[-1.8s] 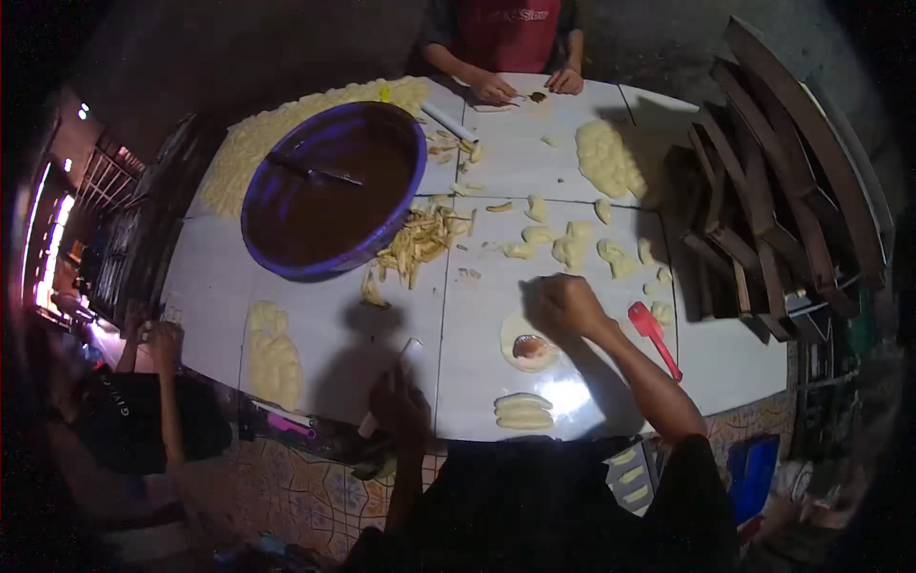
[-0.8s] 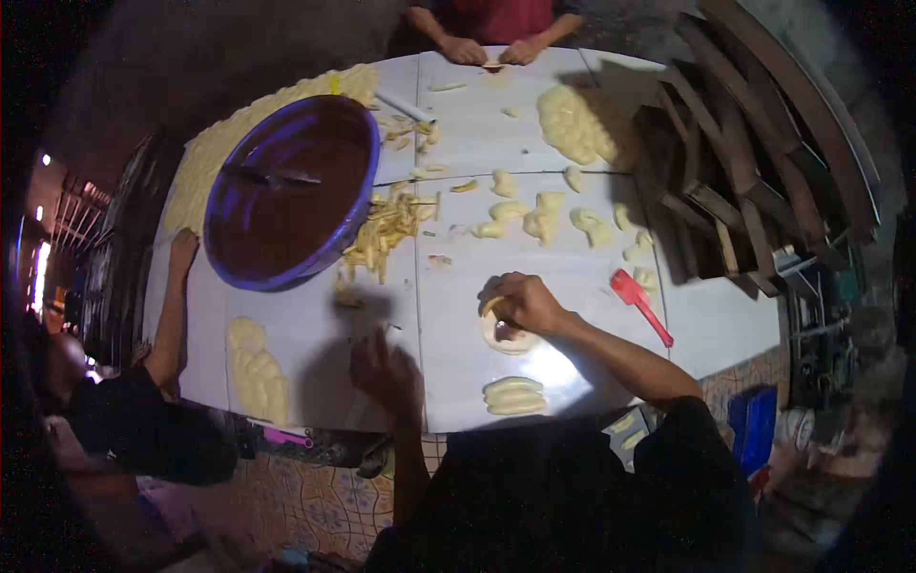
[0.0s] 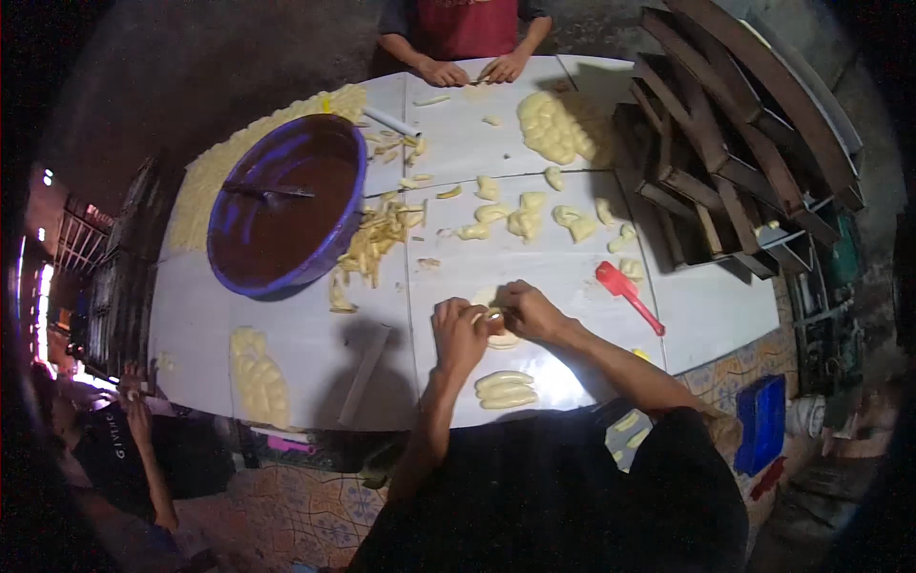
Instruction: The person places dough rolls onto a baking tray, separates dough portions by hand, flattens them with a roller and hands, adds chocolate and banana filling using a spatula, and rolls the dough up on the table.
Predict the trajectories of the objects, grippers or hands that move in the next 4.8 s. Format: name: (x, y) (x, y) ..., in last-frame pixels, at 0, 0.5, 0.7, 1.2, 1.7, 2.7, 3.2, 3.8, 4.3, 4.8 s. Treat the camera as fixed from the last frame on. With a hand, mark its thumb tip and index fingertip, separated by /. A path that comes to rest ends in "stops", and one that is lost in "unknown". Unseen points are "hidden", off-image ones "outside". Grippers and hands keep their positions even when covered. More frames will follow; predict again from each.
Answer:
white rolling pin: (364, 375) (364, 375) (364, 375) (364, 375) (364, 375) (364, 375) (364, 375) (364, 375) (364, 375) (469, 325)
pale dough piece: (498, 324) (492, 316) (488, 314) (487, 308) (482, 287) (501, 368) stops
pale dough piece: (631, 268) (631, 268) (631, 268) (631, 268) (631, 268) (631, 268) (624, 265) (487, 315) stops
left hand: (480, 319)/(481, 308) (485, 338)/(486, 337) (474, 322)/(478, 318) (477, 322)/(471, 312) (462, 268)/(432, 241) (470, 375)/(471, 362) (437, 357)/(438, 348) (467, 321)/(455, 303) (478, 344)/(450, 311) (454, 339)/(452, 322)
right hand: (503, 307)/(497, 301) (516, 340)/(507, 332) (507, 318)/(497, 307) (504, 310)/(502, 297) (491, 251)/(493, 232) (534, 371)/(520, 351) (631, 261)/(634, 253) (504, 309)/(498, 286) (511, 331)/(503, 308) (514, 325)/(504, 299)

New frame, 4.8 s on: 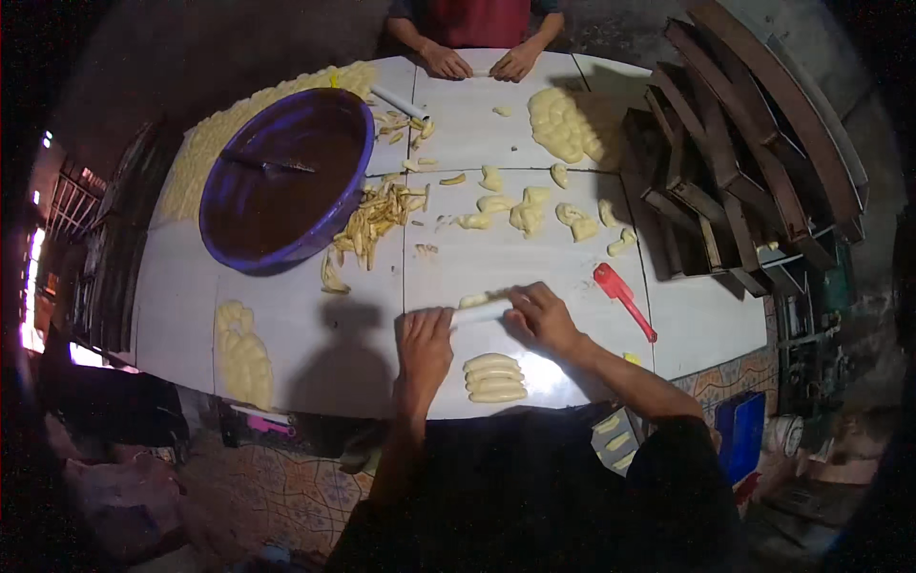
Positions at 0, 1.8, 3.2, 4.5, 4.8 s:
white rolling pin: (465, 317) (357, 376) (358, 364) (345, 377) (342, 378)
red spatula: (623, 298) (378, 162) (532, 313) (604, 290) (604, 290)
small banana piece: hidden hidden (449, 240) (434, 252) (476, 297)
left hand: (447, 329)/(446, 312) (373, 378)/(360, 353) (357, 375)/(343, 356) (362, 369)/(344, 346) (351, 379)/(334, 361)
right hand: (510, 319)/(502, 292) (383, 178)/(375, 143) (509, 333)/(501, 308) (447, 264)/(438, 255) (471, 292)/(461, 288)

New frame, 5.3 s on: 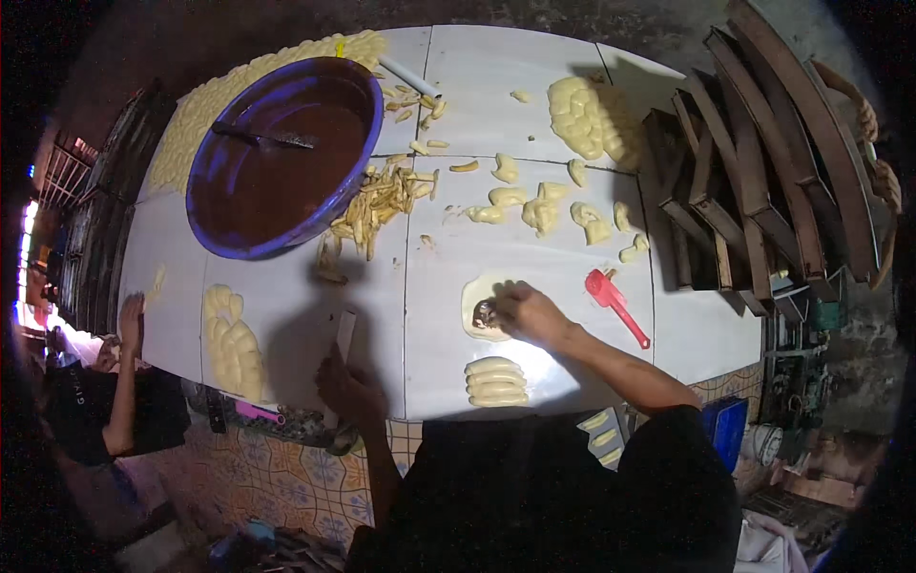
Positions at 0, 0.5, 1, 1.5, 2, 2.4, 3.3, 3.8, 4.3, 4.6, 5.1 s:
pale dough piece: (490, 308) (490, 308) (490, 308) (485, 309) (488, 307) (487, 302) (483, 277) (496, 352) stops
banana slice: hidden (420, 182) (460, 243) (485, 313) (485, 313) hidden hidden hidden hidden hidden hidden
left hand: (346, 366)/(328, 344) (348, 369)/(332, 349) (342, 367)/(327, 350) (460, 326)/(460, 313) (478, 331)/(478, 325) (463, 311)/(466, 300) (463, 249)/(442, 217) (464, 350)/(476, 327) (470, 349)/(476, 323) (394, 359)/(388, 341) (387, 372)/(379, 357)
right hand: (498, 319)/(489, 304) (450, 195)/(433, 174) (477, 250)/(463, 234) (500, 321)/(494, 309) (505, 334)/(501, 326) (507, 308)/(499, 295) (501, 246)/(507, 222) (513, 351)/(495, 331) (540, 357)/(533, 330) (585, 396)/(611, 372) (447, 319)/(436, 285)

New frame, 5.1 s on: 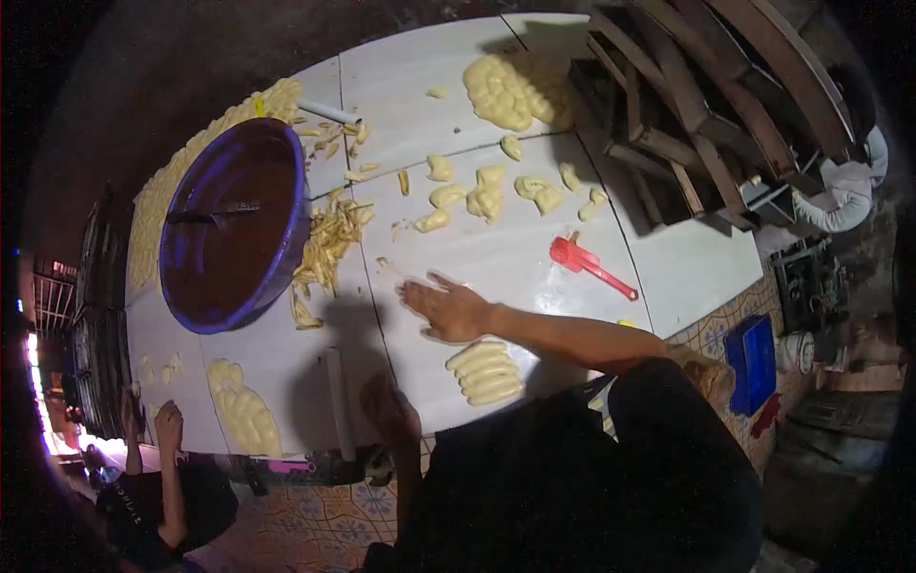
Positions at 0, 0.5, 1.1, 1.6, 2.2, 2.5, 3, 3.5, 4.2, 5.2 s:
white rolling pin: (339, 404) (339, 404) (339, 404) (339, 404) (339, 404) (368, 385) (458, 339) (438, 265) (350, 394) (342, 409)
red spatula: (591, 266) (591, 266) (591, 266) (591, 266) (591, 266) (591, 266) (591, 266) (591, 266) (467, 211) (376, 261)
pale dough piece: (591, 205) (591, 205) (567, 221) (459, 309) (459, 304) (466, 309) (450, 304) stops
left hand: (391, 390)/(380, 378) (390, 385)/(379, 378) (399, 361)/(392, 347) (444, 314)/(420, 293) (435, 344)/(392, 318) (369, 401)/(348, 392) (426, 350)/(424, 326) (396, 223)/(367, 203) (376, 389)/(356, 365) (376, 398)/(354, 388)
right hand: (431, 325)/(411, 294) (454, 341)/(437, 333) (567, 213)/(567, 212) (474, 302)/(467, 282) (481, 320)/(468, 297) (488, 323)/(475, 288) (491, 331)/(485, 309) (460, 234)/(455, 214) (487, 214)/(464, 198) (405, 258)/(374, 274)

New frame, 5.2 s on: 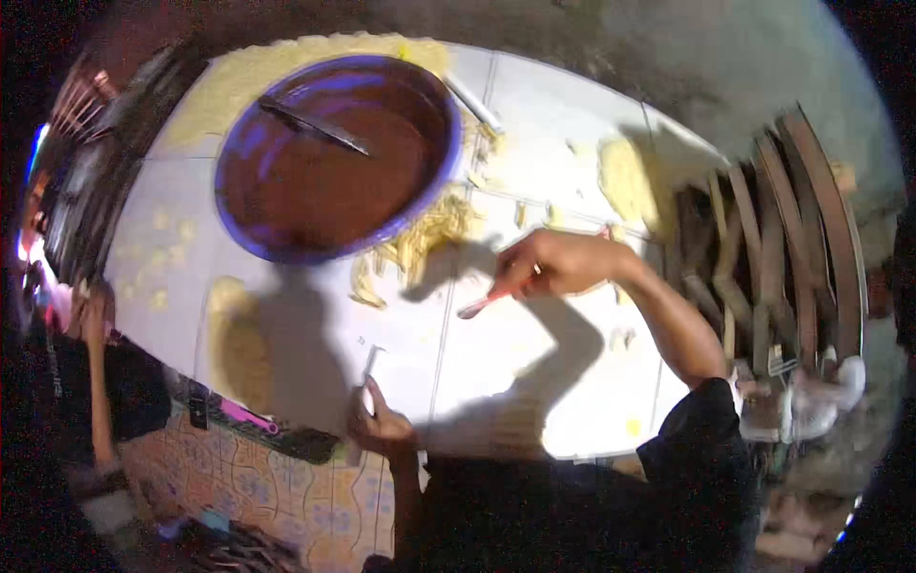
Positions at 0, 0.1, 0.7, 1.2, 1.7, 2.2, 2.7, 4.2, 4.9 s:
white rolling pin: (365, 401) (362, 400) (365, 403) (372, 407) (364, 398) (426, 391) stops
red spatula: (508, 289) (553, 349) (584, 378) (640, 340) stops
pale dough piece: (521, 349) (521, 349) (521, 349) (521, 349) (523, 351) (525, 352) (518, 344) (548, 387) (538, 398)
banana slice: hidden hidden hidden (379, 297) (456, 324) (513, 341) hidden hidden hidden
left hand: (382, 396)/(366, 378) (377, 393)/(367, 368) (373, 396)/(366, 370) (386, 396)/(381, 369) (377, 387)/(368, 361) (498, 363)/(504, 346) (488, 335)/(501, 320) (487, 391)/(498, 358) (415, 373)/(410, 344)
right hand: (523, 296)/(488, 296) (560, 357)/(534, 348) (572, 390)/(568, 368) (388, 305)/(385, 289) (456, 329)/(447, 313) (530, 359)/(529, 349) (520, 335)/(514, 321) (545, 388)/(534, 366) (477, 372)/(456, 354)

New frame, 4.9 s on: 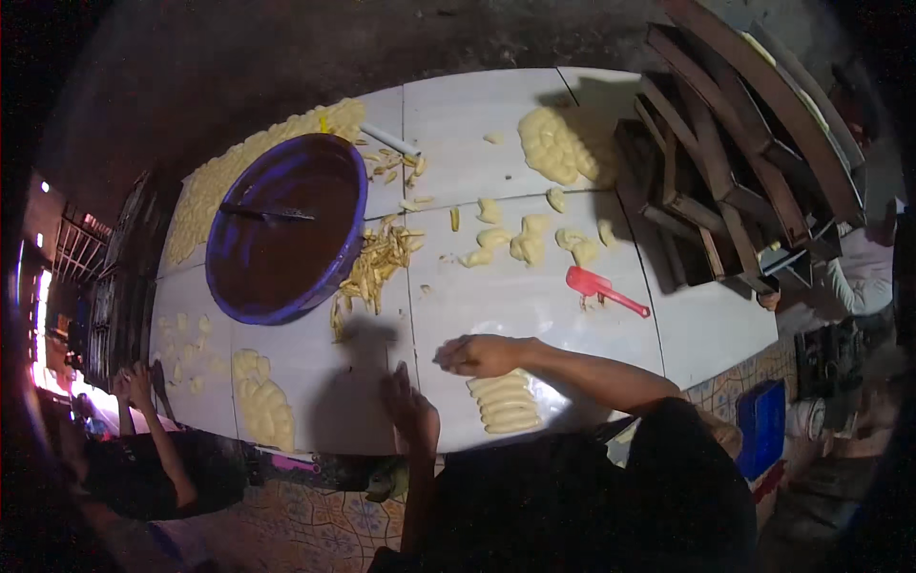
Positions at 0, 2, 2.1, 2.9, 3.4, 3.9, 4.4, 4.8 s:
white rolling pin: (396, 401) (319, 434) (324, 425) (314, 418) (478, 338) (478, 295) (464, 288) (374, 411)
red spatula: (605, 291) (605, 291) (605, 291) (605, 291) (605, 291) (605, 291) (597, 286) (429, 250)
pale dough piece: (475, 258) (461, 329) (474, 325) (487, 322) stops
left hand: (411, 387)/(395, 363) (364, 422)/(342, 421) (364, 422)/(342, 420) (329, 418)/(314, 413) (460, 349)/(468, 329) (468, 261)/(445, 233) (487, 293)/(499, 256) (396, 402)/(381, 375)
right hand: (455, 371)/(435, 361) (519, 337)/(510, 307) (523, 335)/(514, 306) (515, 351)/(506, 326) (522, 331)/(517, 314) (507, 271)/(504, 255) (606, 285)/(610, 276) (475, 246)/(461, 237)

